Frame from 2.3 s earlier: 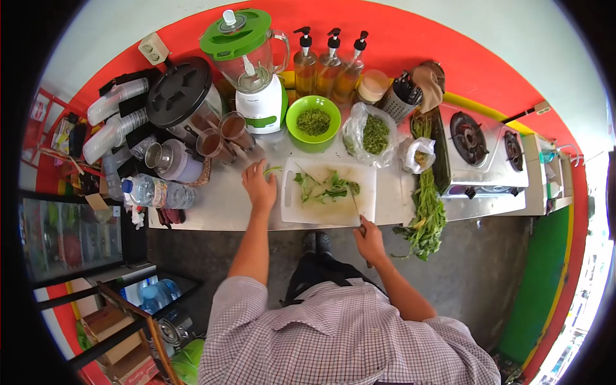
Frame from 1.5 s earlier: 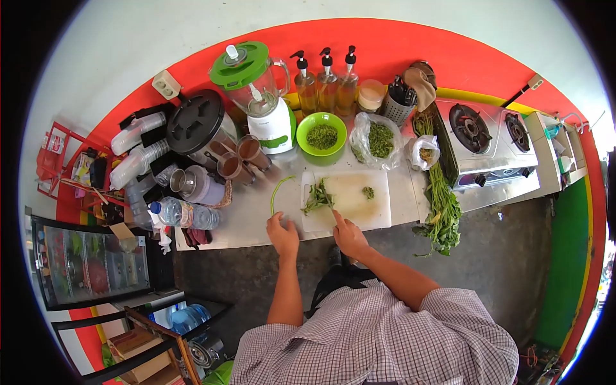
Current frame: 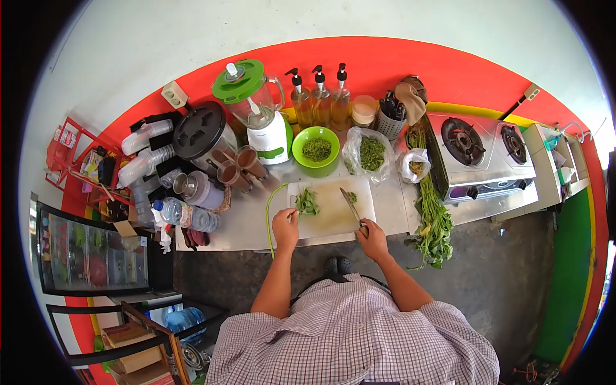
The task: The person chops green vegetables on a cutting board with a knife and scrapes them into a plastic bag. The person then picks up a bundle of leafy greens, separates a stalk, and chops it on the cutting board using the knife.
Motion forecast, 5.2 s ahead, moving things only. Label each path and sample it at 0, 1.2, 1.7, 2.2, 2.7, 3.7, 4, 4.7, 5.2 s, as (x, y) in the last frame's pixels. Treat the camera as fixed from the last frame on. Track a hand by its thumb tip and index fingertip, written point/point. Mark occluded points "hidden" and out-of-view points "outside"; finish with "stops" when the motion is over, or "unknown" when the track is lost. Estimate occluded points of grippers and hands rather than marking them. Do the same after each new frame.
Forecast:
kitchen knife: (352, 208) (355, 210) (341, 210) (328, 192) (332, 200) (348, 219) (355, 223) (356, 210) (344, 219)
short thin green stems: hidden (288, 200) (283, 193) (305, 195) (332, 216) (325, 219) (337, 216) (330, 213) (337, 216)
left hand: (297, 212)/(294, 210) (284, 199)/(285, 195) (284, 198)/(282, 194) (307, 197)/(305, 192) (333, 219)/(329, 211) (328, 221)/(327, 219) (342, 219)/(341, 216) stops
right hand: (357, 232)/(362, 221) (359, 232)/(363, 222) (348, 231)/(352, 224) (333, 221)/(336, 211) (337, 224)/(343, 223) (352, 242)/(358, 237) (364, 241)/(370, 241) (358, 230)/(367, 232) (350, 241)/(361, 236)

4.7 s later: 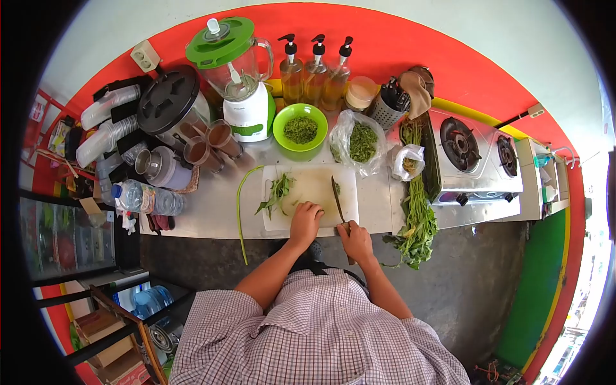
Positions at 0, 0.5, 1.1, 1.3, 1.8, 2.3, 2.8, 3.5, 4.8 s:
kitchen knife: (339, 204) (324, 213) (328, 217) (326, 219) (325, 213) stops
right hand: (339, 226)/(348, 229) (330, 239)/(341, 233) (344, 249)/(347, 231) (339, 251)/(343, 234) (341, 250)/(345, 233) (336, 252)/(341, 231) (337, 253)/(343, 230) (334, 251)/(340, 230) (331, 250)/(339, 230)

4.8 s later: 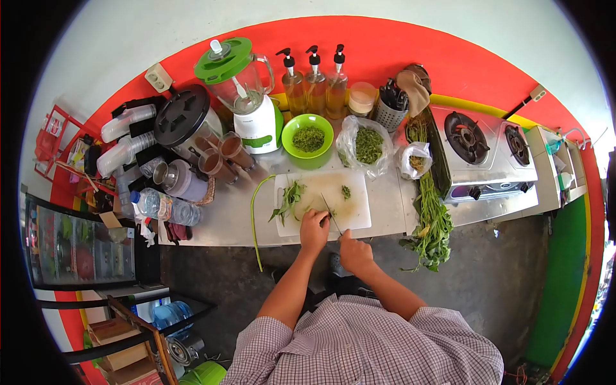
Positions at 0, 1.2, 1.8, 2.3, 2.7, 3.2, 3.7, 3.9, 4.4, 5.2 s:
right hand: (345, 253)/(352, 233) (339, 248)/(347, 237) (340, 251)/(349, 231) (338, 254)/(346, 239) (338, 254)/(345, 238) (338, 251)/(344, 239) (336, 246)/(343, 233) (335, 250)/(342, 239) (334, 249)/(341, 237) (333, 257)/(340, 243)

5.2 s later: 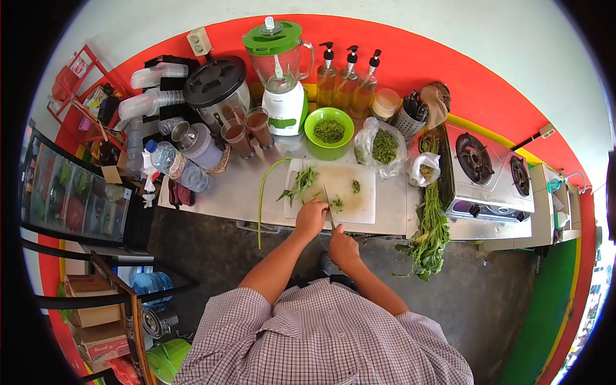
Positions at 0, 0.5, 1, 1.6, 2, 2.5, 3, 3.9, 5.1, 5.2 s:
kitchen knife: (329, 209) (329, 208) (334, 212) (357, 203) (346, 205) (344, 207) (342, 208) (340, 207) stops
short thin green stems: (326, 207) (325, 207) (324, 207) (326, 206) (340, 203) (339, 205) (339, 205) (337, 206) stops
left hand: (325, 211)/(326, 210) (325, 213)/(326, 210) (325, 212)/(326, 211) (329, 211)/(329, 210) (341, 206)/(342, 204) (337, 206)/(339, 206) (337, 209)/(338, 208) (335, 210)/(336, 209) stops
right hand: (333, 246)/(342, 233) (334, 243)/(342, 231) (348, 238)/(352, 234) (373, 230)/(375, 221) (353, 239)/(361, 230) (350, 244)/(359, 226) (347, 243)/(356, 227) (345, 245)/(353, 232) stops

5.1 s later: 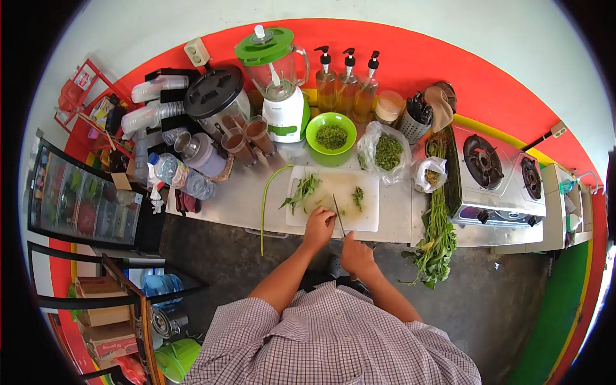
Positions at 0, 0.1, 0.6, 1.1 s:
short thin green stems: (335, 214) (335, 214) (323, 213) (317, 217)
left hand: (333, 219)/(335, 216) (334, 218)/(335, 215) (327, 219)/(325, 208) (323, 220)/(319, 209)

